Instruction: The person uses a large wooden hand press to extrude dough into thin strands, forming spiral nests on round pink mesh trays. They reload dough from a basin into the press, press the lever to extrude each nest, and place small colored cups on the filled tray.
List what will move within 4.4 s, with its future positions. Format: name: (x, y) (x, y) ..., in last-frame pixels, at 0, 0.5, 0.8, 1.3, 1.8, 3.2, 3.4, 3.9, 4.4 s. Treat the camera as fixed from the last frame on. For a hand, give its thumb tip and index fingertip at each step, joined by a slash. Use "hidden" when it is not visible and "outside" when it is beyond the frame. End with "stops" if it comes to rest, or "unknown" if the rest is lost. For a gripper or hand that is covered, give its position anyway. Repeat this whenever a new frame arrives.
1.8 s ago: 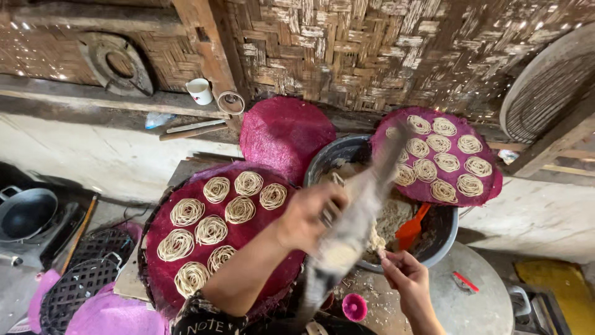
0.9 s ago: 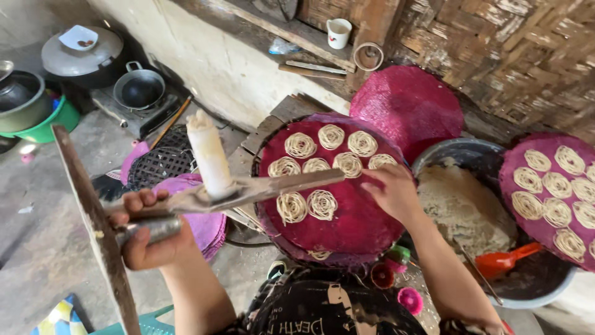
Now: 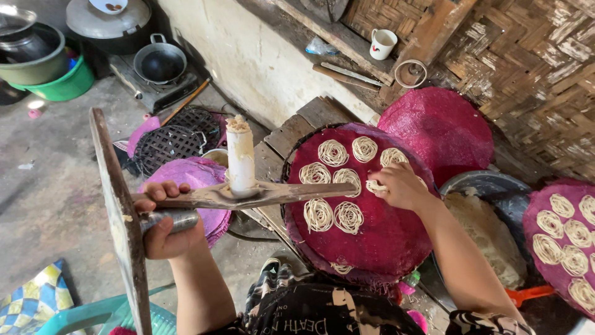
wooden press handle with metal barrel: (126, 224) (136, 214) (216, 182) (318, 220) (379, 192) (408, 177) (401, 181) (407, 187) (400, 191)
wooden press handle with white plunger: (243, 193) (253, 196) (329, 210) (494, 241) (459, 206) (443, 161) (429, 167) (435, 176) (424, 182)
spiral dough nest: (377, 186) (503, 239) hidden hidden hidden hidden hidden hidden hidden
left hand: (166, 223)/(152, 207) (175, 219)/(162, 203) (254, 203)/(245, 173) (332, 234)/(347, 201) (381, 205)/(387, 192) (367, 60)/(400, 68) (356, 71)/(381, 83) (350, 75)/(375, 91) (347, 81)/(372, 99)
right hand: (378, 194)/(372, 181) (506, 244)/(505, 231) (452, 246)/(431, 228) (496, 251)/(474, 202) (425, 256)/(486, 211) (480, 201)/(434, 194) (466, 208)/(430, 201) (475, 231)/(449, 216) (456, 236)/(430, 223)

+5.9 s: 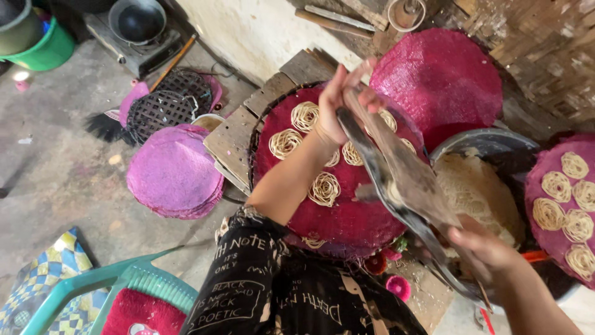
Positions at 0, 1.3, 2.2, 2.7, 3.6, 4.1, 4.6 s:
wooden press handle with metal barrel: (385, 190) (403, 189) (421, 183) (405, 183) (398, 228) (389, 209) (372, 202)
wooden press handle with white plunger: (416, 181) (435, 188) (465, 189) (442, 192) (429, 224) (423, 212) (409, 212)
left hand: (339, 62)/(378, 56) (359, 43)/(412, 40) (371, 2)/outside (350, 25)/(406, 25) (356, 60)/(409, 72) (333, 51)/(387, 60) (317, 49)/(359, 72)
right hand: (456, 231)/(426, 226) (479, 251)/(445, 241) (505, 255)/(486, 266) (474, 248)/(462, 258) (477, 273)/(442, 293) (474, 270)/(460, 290) (454, 266)/(445, 270)

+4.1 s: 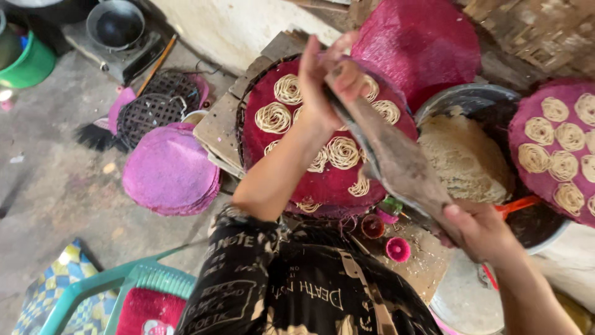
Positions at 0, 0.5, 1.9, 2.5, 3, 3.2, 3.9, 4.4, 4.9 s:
wooden press handle with metal barrel: (375, 167) (360, 163) (389, 161) (318, 152) (192, 189) (187, 191) (198, 187) (199, 184) (351, 153)
wooden press handle with white plunger: (402, 166) (390, 167) (420, 179) (341, 151) (168, 192) (163, 199) (176, 194) (182, 191) (373, 145)
left hand: (315, 43)/(357, 45) (302, 43)/(336, 57) (365, 188)/(361, 180) (350, 167)/(345, 139) (215, 167)/(198, 153) (207, 171)/(193, 158) (216, 175)/(206, 164) (222, 176)/(214, 167) (350, 162)/(344, 142)
right hand: (450, 211)/(442, 230) (434, 210)/(429, 217) (448, 229)/(434, 222) (390, 200)/(382, 186) (387, 191)/(377, 181) (386, 192)/(376, 184) (387, 191)/(376, 185) (410, 201)/(401, 193) (472, 160)/(487, 134)

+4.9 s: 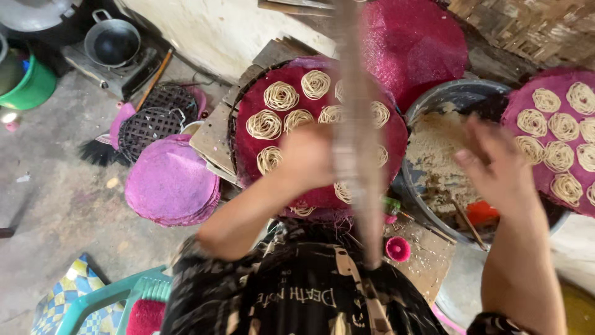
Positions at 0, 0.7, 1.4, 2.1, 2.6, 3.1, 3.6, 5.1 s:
wooden press handle with metal barrel: (344, 154) (420, 150) (359, 104) (327, 143) (344, 144) (430, 142) (435, 145) (429, 150)
wooden press handle with white plunger: (364, 144) (559, 241) (428, 161) (396, 175) (395, 181) (437, 186) hidden (443, 184)
flat wooden dough spatula: (468, 221) (468, 221) (460, 186) (455, 167) (443, 180) (549, 171) (579, 185) (533, 171)
left hand: (344, 162)/(336, 143) (387, 164)/(404, 149) (409, 141)/(418, 98) (354, 174)/(363, 133) (362, 167)/(372, 141) (423, 162)/(429, 143) stops
right hand: (464, 154)/(477, 127) (546, 201)/(581, 187) (435, 189)/(445, 181) (458, 178)/(443, 160) (443, 182)/(437, 174) (587, 193)/(578, 175) (499, 165)/(498, 152) (557, 185)/(566, 169)

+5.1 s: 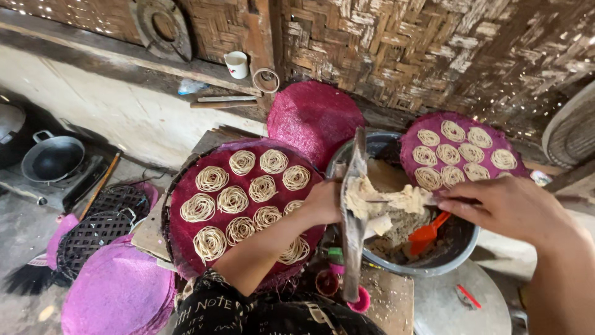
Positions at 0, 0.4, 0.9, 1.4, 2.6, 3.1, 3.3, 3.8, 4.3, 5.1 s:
wooden press handle with metal barrel: (353, 200) (354, 198) (349, 188) (359, 191) (344, 191) (290, 160) (272, 154) (335, 205) (231, 146) (238, 234)
wooden press handle with white plunger: (374, 227) (371, 225) (376, 233) (380, 222) (360, 231) (330, 239) (327, 216) (354, 170) (292, 144) (302, 198)
flat wooden dough spatula: (428, 200) (454, 193) (389, 190) (407, 196) (398, 224) (397, 228) (391, 237) (389, 220) (409, 223) hidden
left hand: (353, 211)/(351, 194) (355, 214)/(350, 198) (359, 190)/(355, 174) (359, 196)/(352, 177) (351, 196)/(346, 183) (302, 192)/(314, 177) (296, 179)/(304, 160) (303, 174)/(337, 162) (240, 144)/(246, 124) (244, 249)/(247, 217)
right hand: (441, 208)/(445, 194) (390, 212)/(395, 202) (404, 212)/(402, 209) (421, 218)/(432, 213) (406, 236)/(413, 229) (405, 240)/(412, 232) (397, 248)/(406, 242) (391, 237)/(394, 235) (412, 231)/(418, 221) (303, 250)/(314, 174)

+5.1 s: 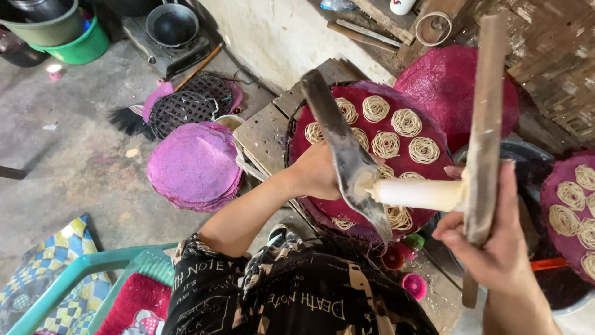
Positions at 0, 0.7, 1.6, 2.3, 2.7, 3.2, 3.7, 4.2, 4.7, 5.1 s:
wooden press handle with metal barrel: (358, 177) (376, 173) (377, 206) (374, 199) (378, 214) (373, 206) (493, 249) (500, 266) (546, 287) (570, 306)
wooden press handle with white plunger: (479, 181) (423, 182) (414, 197) (412, 199) (415, 220) (402, 215) (543, 288) (538, 305) (572, 330) outside
left hand: (357, 193)/(376, 167) (380, 197)/(398, 163) (329, 93)/(350, 106) (316, 80)/(338, 105) (334, 109)/(350, 129) (330, 92)/(358, 110) (348, 214)/(358, 220) (339, 211)/(341, 217) (312, 196)/(323, 195) (309, 201)/(318, 190)
right hand: (448, 230)/(511, 162) (404, 252)/(429, 183) (458, 251)/(421, 240) (459, 279)/(440, 260) (443, 287)/(427, 269) (427, 286)/(412, 260) outside/(480, 301) outside/(489, 315) outside/(515, 326) outside

